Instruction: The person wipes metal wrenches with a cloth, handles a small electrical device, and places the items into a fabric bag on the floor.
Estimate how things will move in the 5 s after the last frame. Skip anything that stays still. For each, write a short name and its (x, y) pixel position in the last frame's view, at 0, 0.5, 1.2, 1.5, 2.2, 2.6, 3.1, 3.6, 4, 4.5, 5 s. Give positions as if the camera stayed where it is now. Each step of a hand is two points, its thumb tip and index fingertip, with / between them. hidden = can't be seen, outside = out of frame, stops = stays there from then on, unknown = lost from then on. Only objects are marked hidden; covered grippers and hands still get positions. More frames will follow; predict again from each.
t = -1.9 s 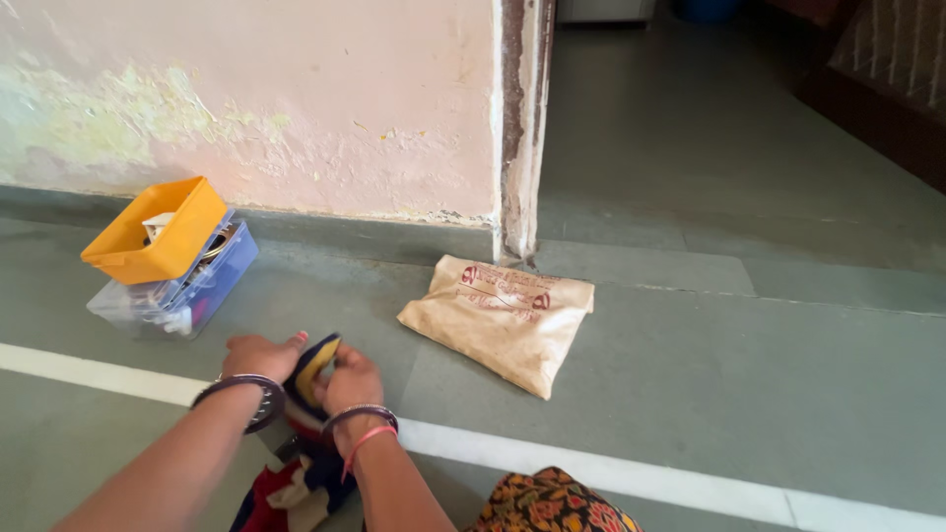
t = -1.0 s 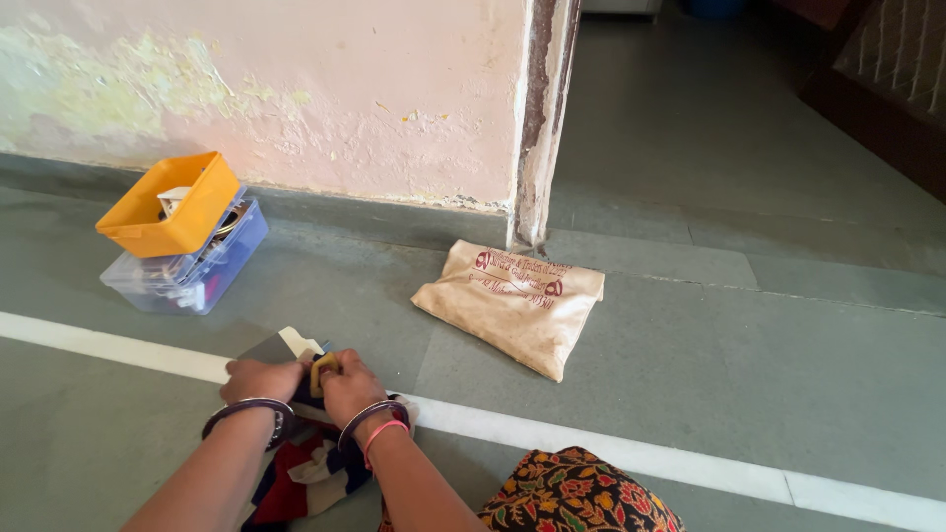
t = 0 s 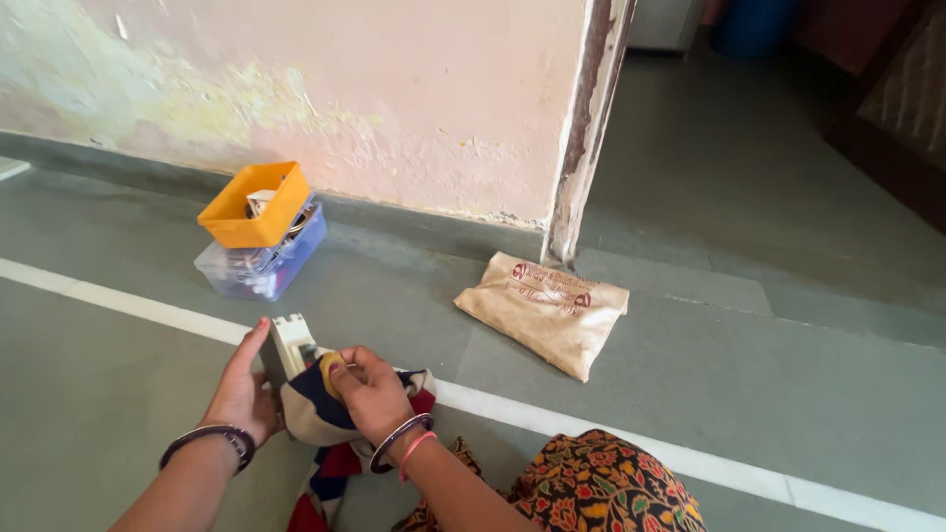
multicolored patchwork cloth: (328, 421) (267, 504) outside outside outside outside outside outside outside outside outside
white and gray circuit breaker: (293, 366) (170, 451) outside outside outside outside outside outside outside outside outside
left hand: (264, 320)/(294, 345) (97, 400)/(177, 399) outside outside outside outside outside outside outside outside outside
right hand: (333, 365)/(328, 363) (291, 390)/(279, 394) outside outside outside outside outside outside outside outside outside

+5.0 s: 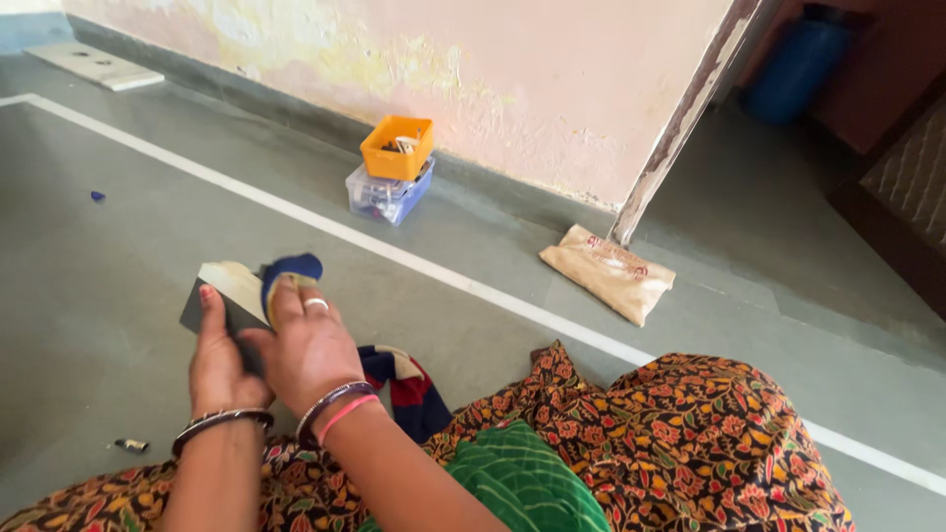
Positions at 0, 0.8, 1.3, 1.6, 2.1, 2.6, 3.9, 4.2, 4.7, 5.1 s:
multicolored patchwork cloth: (370, 362) (357, 355) (319, 348) (330, 378) (306, 337) (287, 310) (250, 352) (259, 410) (255, 388) (247, 397)
white and gray circuit breaker: (234, 310) (216, 308) (242, 338) (258, 344) (209, 330) hidden hidden hidden hidden hidden
left hand: (201, 290)/(243, 281) (127, 320)/(227, 283) (172, 291)/(254, 267) (188, 289)/(261, 261) (167, 307)/(215, 295) (189, 289)/(231, 264) (157, 322)/(184, 307) (175, 292)/(208, 273) (160, 309)/(209, 285) (140, 301)/(192, 287)
right hand: (244, 333)/(286, 277) (261, 369)/(240, 321) (183, 300)/(200, 261) (205, 247)/(235, 255) (267, 377)/(207, 337) (213, 351)/(164, 314) (142, 358)/(139, 313) (158, 286)/(176, 258) (146, 282)/(166, 293) (147, 283)/(178, 293)

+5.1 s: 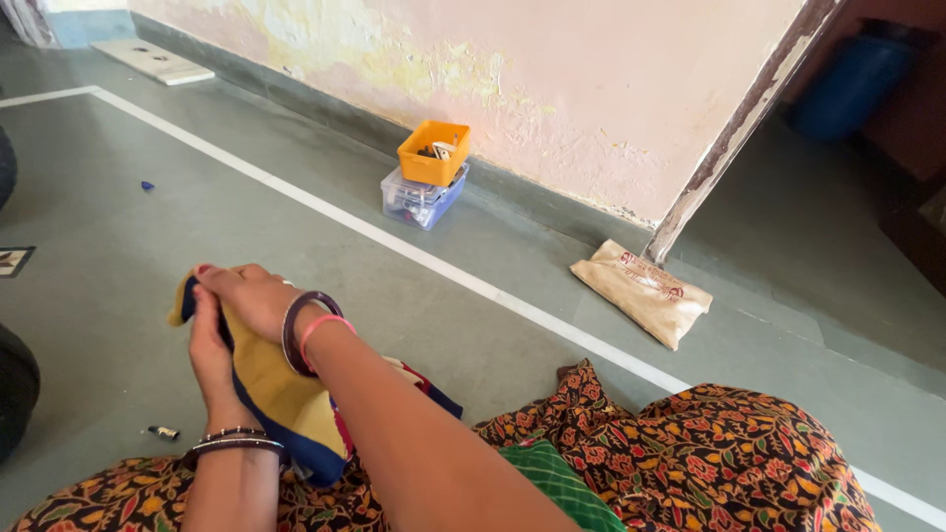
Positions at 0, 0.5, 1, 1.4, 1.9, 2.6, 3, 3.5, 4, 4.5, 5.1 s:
multicolored patchwork cloth: (288, 387) (301, 385) (349, 387) (377, 362) (342, 387) (333, 424) (313, 405) (297, 413) (293, 394) (295, 405) (339, 387)
white and gray circuit breaker: hidden (210, 342) (286, 344) (303, 325) (296, 320) (289, 313) hidden hidden hidden hidden (277, 338)
left hand: (197, 287)/(245, 276) (177, 333)/(223, 315) (251, 327)/(280, 321) (251, 274)/(293, 275) (279, 285)/(312, 282) (253, 290)/(293, 316) (265, 281)/(302, 275) (204, 311)/(261, 311) (188, 285)/(271, 258) (184, 291)/(244, 271) (207, 310)/(283, 282)
right hand: (204, 270)/(230, 281) (229, 357)/(250, 343) (366, 285)/(353, 328) (430, 274)/(390, 303) (285, 260)/(310, 270) (287, 342)/(314, 325) (280, 262)/(306, 262) (245, 354)/(238, 331) (243, 269)/(251, 263) (225, 296)/(241, 261) (326, 311)/(320, 299)

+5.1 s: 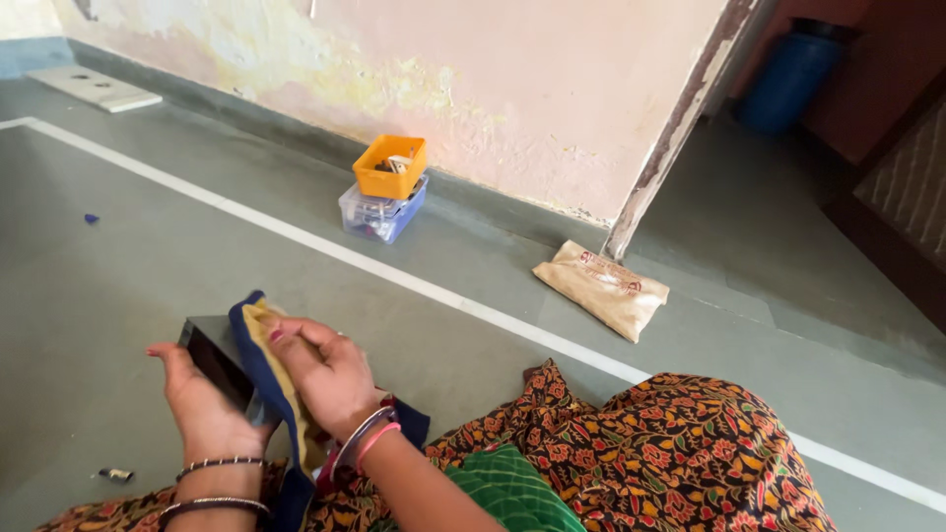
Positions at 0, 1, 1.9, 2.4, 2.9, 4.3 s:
multicolored patchwork cloth: (293, 411) (304, 401) (329, 402) (343, 384) (318, 373) (315, 448)
white and gray circuit breaker: (229, 366) hidden (274, 347) (270, 362) (246, 369) (257, 422)
left hand: (150, 344)/(232, 310) (234, 298)/(285, 314) (302, 313)/(250, 346) (204, 325)/(248, 325) (161, 340)/(224, 326) (154, 353)/(234, 329)
right hand: (273, 335)/(269, 323) (282, 332)/(299, 289) (333, 311)/(353, 333) (363, 288)/(380, 287) (269, 345)/(285, 337) (206, 365)/(207, 360)

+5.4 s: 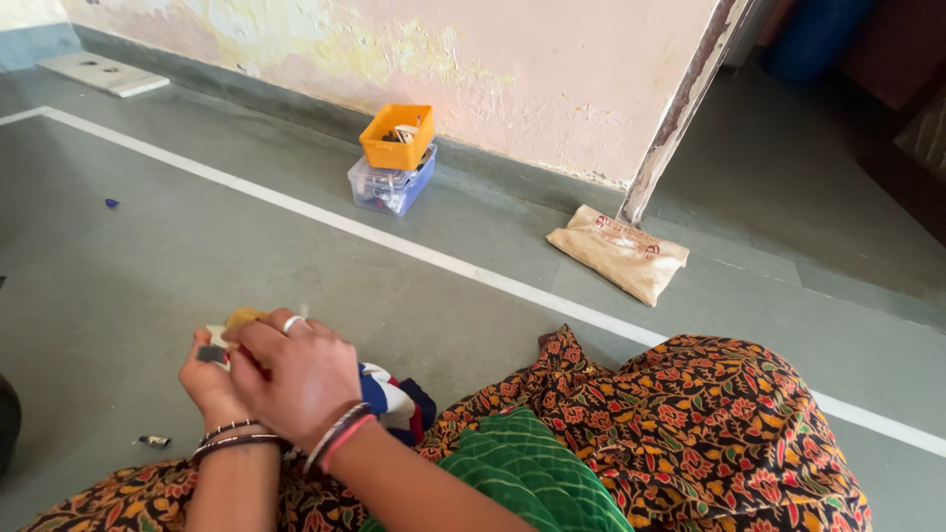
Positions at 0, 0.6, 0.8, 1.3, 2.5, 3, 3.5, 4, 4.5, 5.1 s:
multicolored patchwork cloth: (362, 392) (362, 405) (372, 383) (441, 304) hidden hidden hidden hidden hidden hidden
white and gray circuit breaker: (225, 355) (300, 369) (323, 336) (419, 250) (482, 230) (461, 217) (456, 201) (452, 185) stops
left hand: (198, 334)/(240, 321) (244, 310)/(280, 304) (272, 272)/(309, 275) (398, 184)/(406, 205) (482, 232)/(472, 231) (443, 253)/(431, 241) (451, 246)/(430, 215) (449, 241)/(439, 209) stops
right hand: (230, 355)/(233, 340) (317, 303)/(307, 277) (345, 259)/(340, 260) (430, 239)/(418, 202) (480, 259)/(504, 213) (474, 247)/(482, 221) (462, 230)/(470, 209) (456, 213)/(463, 204) (454, 212)/(468, 199) (459, 211)/(457, 210)

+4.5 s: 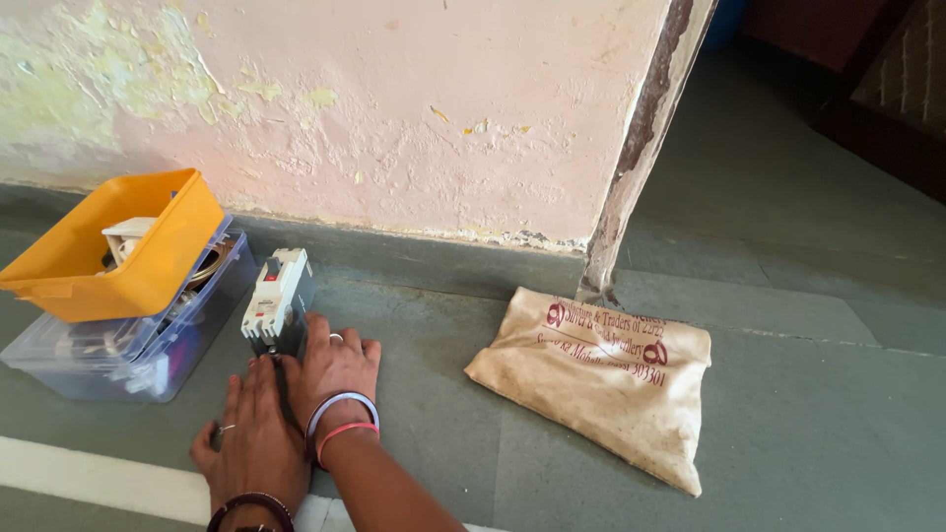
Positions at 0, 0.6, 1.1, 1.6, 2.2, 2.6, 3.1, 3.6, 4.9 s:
beige printed fabric bag: (599, 377) (599, 377) (599, 377) (599, 377) (599, 377) (599, 377) (590, 378) (401, 506) outside
left hand: (287, 414)/(260, 357) (297, 412)/(266, 356) (297, 418)/(265, 356) (293, 397)/(265, 363) (420, 462)/(405, 383) (535, 443)/(534, 357) (530, 470)/(522, 376) outside/(291, 504) (366, 475)/(327, 412)
right hand: (283, 359)/(312, 321) (291, 356)/(289, 352) (287, 359)/(286, 338) (296, 378)/(304, 348) (479, 481)/(459, 395) (578, 415)/(578, 341) (568, 419)/(570, 372) outside (418, 520)/(430, 464)

